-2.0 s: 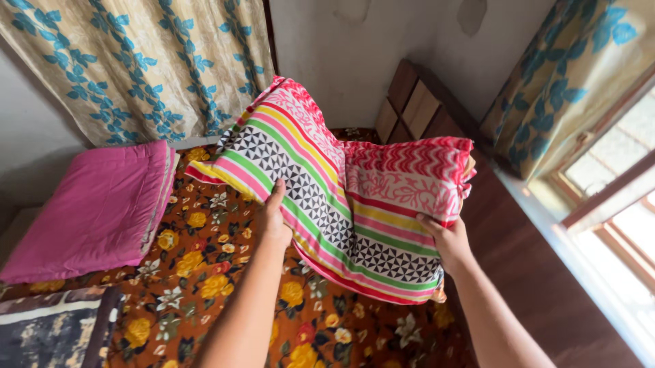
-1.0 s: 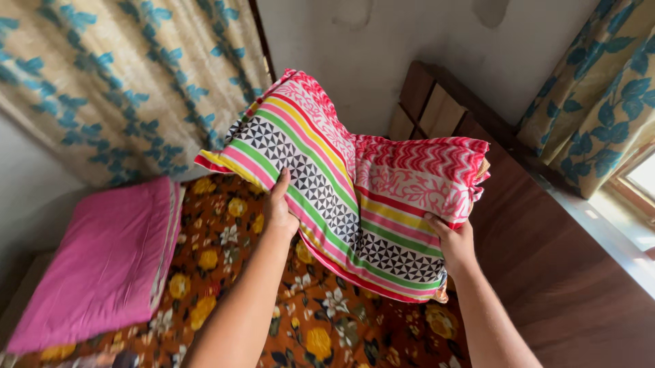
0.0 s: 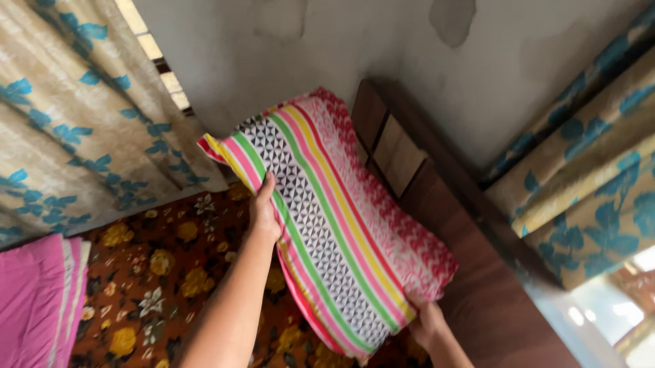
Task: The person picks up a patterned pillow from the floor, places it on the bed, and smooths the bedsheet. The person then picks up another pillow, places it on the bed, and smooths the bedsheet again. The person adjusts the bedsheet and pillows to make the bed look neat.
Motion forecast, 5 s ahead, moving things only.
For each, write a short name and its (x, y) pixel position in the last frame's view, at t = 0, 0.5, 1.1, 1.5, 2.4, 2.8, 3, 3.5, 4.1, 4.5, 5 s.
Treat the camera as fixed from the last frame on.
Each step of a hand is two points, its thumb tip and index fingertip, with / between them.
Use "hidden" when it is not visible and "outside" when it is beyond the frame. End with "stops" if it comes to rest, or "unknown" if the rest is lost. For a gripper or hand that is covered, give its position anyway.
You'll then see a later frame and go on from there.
pink multicolored striped pillow: (338, 220) (324, 157) (364, 164) (345, 187) (324, 162) (323, 188) (326, 196) (325, 197) (323, 206) stops
left hand: (271, 174)/(277, 170) (298, 138)/(295, 130) (320, 162)/(322, 159) (306, 186)/(302, 183) (305, 172)/(285, 176) (321, 224)/(302, 216) (322, 233)/(309, 220) (325, 210)/(314, 196) (320, 187)/(309, 176) (320, 189)/(310, 178) (327, 214)/(313, 199)
right hand: (410, 288)/(404, 283) (388, 207)/(381, 218) (390, 124)/(368, 126) (384, 131)/(363, 141) (357, 164)/(365, 160) (364, 202)/(363, 189) (366, 207)/(366, 195) (333, 203)/(340, 189) (318, 191)/(326, 178) (319, 192)/(328, 180) (338, 211)/(345, 197)

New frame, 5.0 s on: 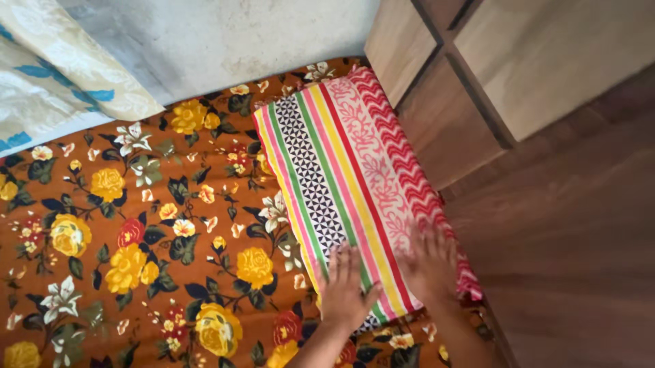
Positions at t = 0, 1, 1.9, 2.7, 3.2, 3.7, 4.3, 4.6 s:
left hand: (380, 278)/(354, 240) (359, 255)/(343, 221) (330, 146)/(324, 119) (354, 181)/(337, 152) (376, 235)/(363, 203) (397, 220)/(385, 185) (570, 212)/(536, 98) unknown
right hand: (397, 251)/(415, 220) (337, 169)/(358, 138) (334, 129)/(350, 102) (363, 203)/(388, 177) (380, 240)/(400, 210) (407, 229)/(426, 195) outside unknown

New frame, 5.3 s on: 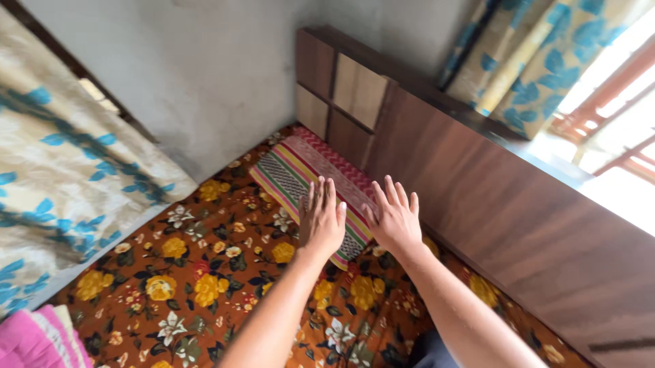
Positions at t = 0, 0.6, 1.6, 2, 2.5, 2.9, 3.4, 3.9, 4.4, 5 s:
left hand: (342, 201)/(329, 177) (408, 239)/(395, 209) outside/(347, 342) outside/(353, 356) outside outside outside outside outside unknown
right hand: (365, 208)/(376, 181) (462, 247)/(479, 214) (384, 367)/(394, 322) outside/(424, 346) outside outside outside outside outside unknown

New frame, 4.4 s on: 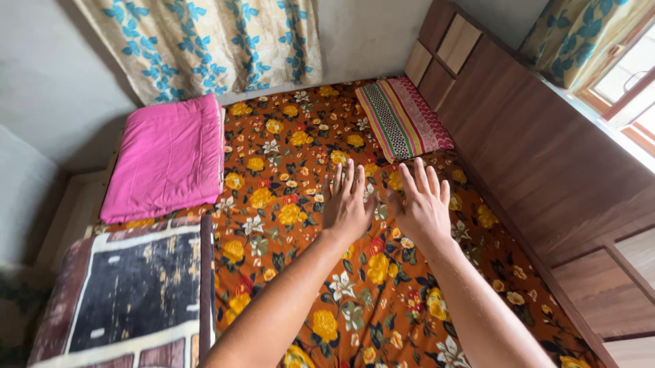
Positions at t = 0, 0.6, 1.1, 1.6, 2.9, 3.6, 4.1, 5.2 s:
left hand: (375, 192)/(359, 164) (354, 293)/(325, 255) outside outside outside outside outside outside
right hand: (389, 193)/(404, 163) (368, 290)/(384, 247) outside/(195, 349) outside outside outside outside outside

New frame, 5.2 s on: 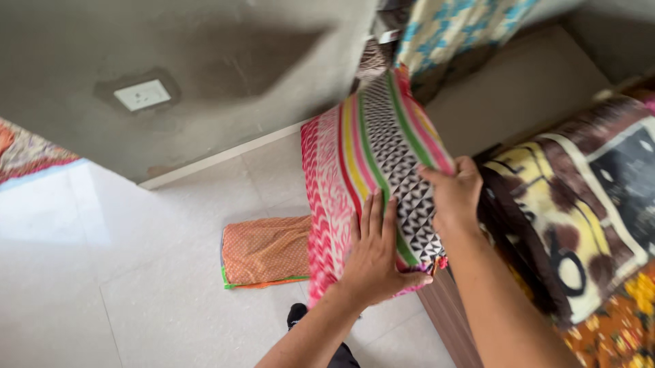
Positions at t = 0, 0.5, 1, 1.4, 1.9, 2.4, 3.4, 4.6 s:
pink multicolored striped pillow with ties: (370, 179) (555, 259) outside outside outside outside outside outside
left hand: (428, 279)/(389, 198) (487, 269)/(499, 248) outside outside outside outside outside outside
right hand: (420, 166)/(440, 166) outside outside outside outside outside outside outside

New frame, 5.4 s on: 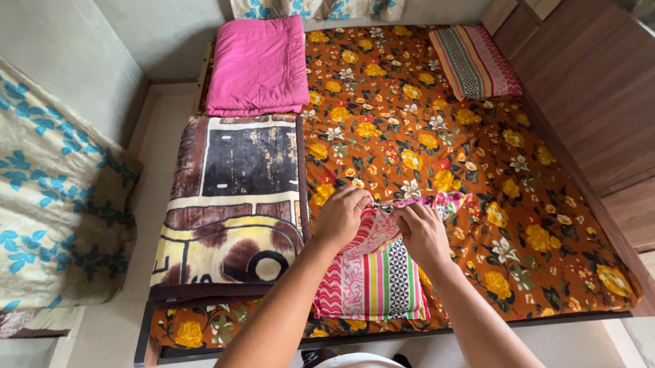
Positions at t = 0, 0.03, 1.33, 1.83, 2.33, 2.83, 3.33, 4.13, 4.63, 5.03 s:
pink multicolored striped pillow with ties: (374, 261) (373, 261) (377, 264) (377, 262) (378, 265) (387, 269) (378, 266) (382, 261) stops
left hand: (367, 195)/(365, 195) (369, 195)/(367, 196) (373, 231)/(373, 230) (370, 227)/(373, 223) (379, 200)/(377, 198) (389, 230)/(381, 225) (385, 222)/(387, 213) (381, 235)/(380, 233) (386, 233)/(390, 232) (376, 220)/(384, 213)
right hand: (397, 219)/(398, 216) (398, 219)/(398, 216) (404, 222)/(403, 220) (411, 211)/(412, 208) (408, 213)/(408, 213) (407, 214)/(407, 212) (394, 223)/(391, 220) (418, 209)/(414, 205) (413, 204)/(408, 202) (399, 229)/(392, 225)

